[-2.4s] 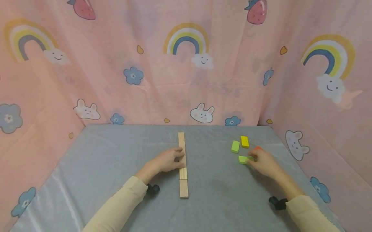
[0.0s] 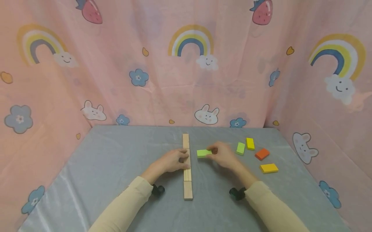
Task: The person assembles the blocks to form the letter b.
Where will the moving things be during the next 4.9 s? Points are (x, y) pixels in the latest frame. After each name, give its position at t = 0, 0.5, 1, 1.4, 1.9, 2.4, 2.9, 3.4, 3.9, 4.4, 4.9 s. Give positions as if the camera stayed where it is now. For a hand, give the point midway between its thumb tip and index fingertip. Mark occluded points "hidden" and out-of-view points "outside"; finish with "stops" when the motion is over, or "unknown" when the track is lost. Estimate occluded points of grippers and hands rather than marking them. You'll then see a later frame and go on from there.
light green block: (204, 153) (197, 155) (197, 158) stops
right hand: (212, 152) (204, 154) (204, 158) (204, 158) (209, 156) (230, 147) (241, 144) (243, 146) (242, 147) (241, 148) (236, 150)

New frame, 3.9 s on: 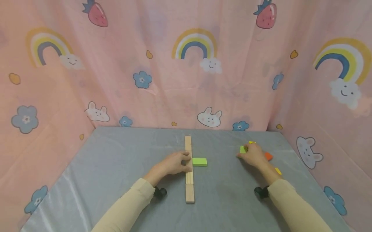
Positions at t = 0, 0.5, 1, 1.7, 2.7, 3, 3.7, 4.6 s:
light green block: (243, 150) (241, 151) (237, 153) (224, 159) (214, 166) stops
right hand: (245, 150) (243, 151) (239, 153) (226, 159) (216, 167) (215, 167) (216, 166) (240, 167)

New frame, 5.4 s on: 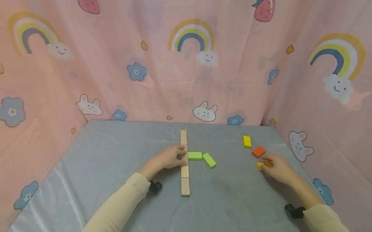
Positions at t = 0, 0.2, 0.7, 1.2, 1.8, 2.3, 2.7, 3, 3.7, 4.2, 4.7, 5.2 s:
orange-yellow block: (265, 166) (266, 166) (264, 168) (261, 173) (252, 172) (236, 172) (225, 173) (220, 173) (218, 173) stops
right hand: (263, 162) (266, 163) (266, 166) (261, 168) (252, 171) (237, 171) (227, 172) (223, 173) (220, 173) (220, 172) (224, 170) (231, 163)

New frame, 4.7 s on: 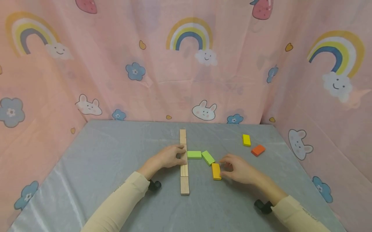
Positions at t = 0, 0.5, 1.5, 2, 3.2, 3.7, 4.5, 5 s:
red-orange block: (258, 150) (258, 150) (258, 150) (258, 150) (248, 159) (238, 163) (224, 173) (217, 184)
left hand: (192, 156) (192, 156) (193, 168) (193, 170) unknown
right hand: (223, 169) (230, 161) (257, 145) (259, 148) (249, 158) (239, 162) (225, 175) (219, 184)

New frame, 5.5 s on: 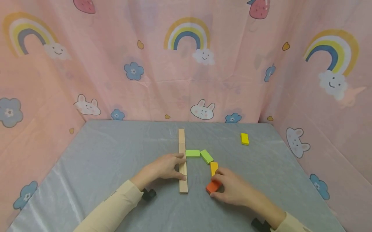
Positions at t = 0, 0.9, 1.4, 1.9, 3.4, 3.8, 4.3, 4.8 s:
bright yellow block: (245, 139) (245, 139) (245, 139) (245, 139) (244, 139) (244, 139) (243, 142) (238, 144)
right hand: (215, 188) (217, 189) (219, 181) (227, 164) (246, 135) (245, 137) (247, 141) (245, 143)

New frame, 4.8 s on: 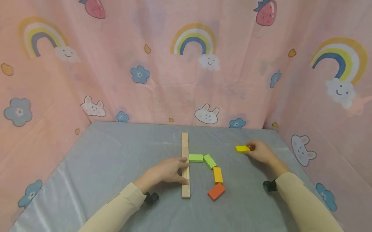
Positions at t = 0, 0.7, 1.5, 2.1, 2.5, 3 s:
bright yellow block: (242, 149) (235, 153) (219, 162) (208, 171) (203, 177) hidden
right hand: (249, 148) (243, 153) (229, 163) (217, 172) (211, 179) unknown

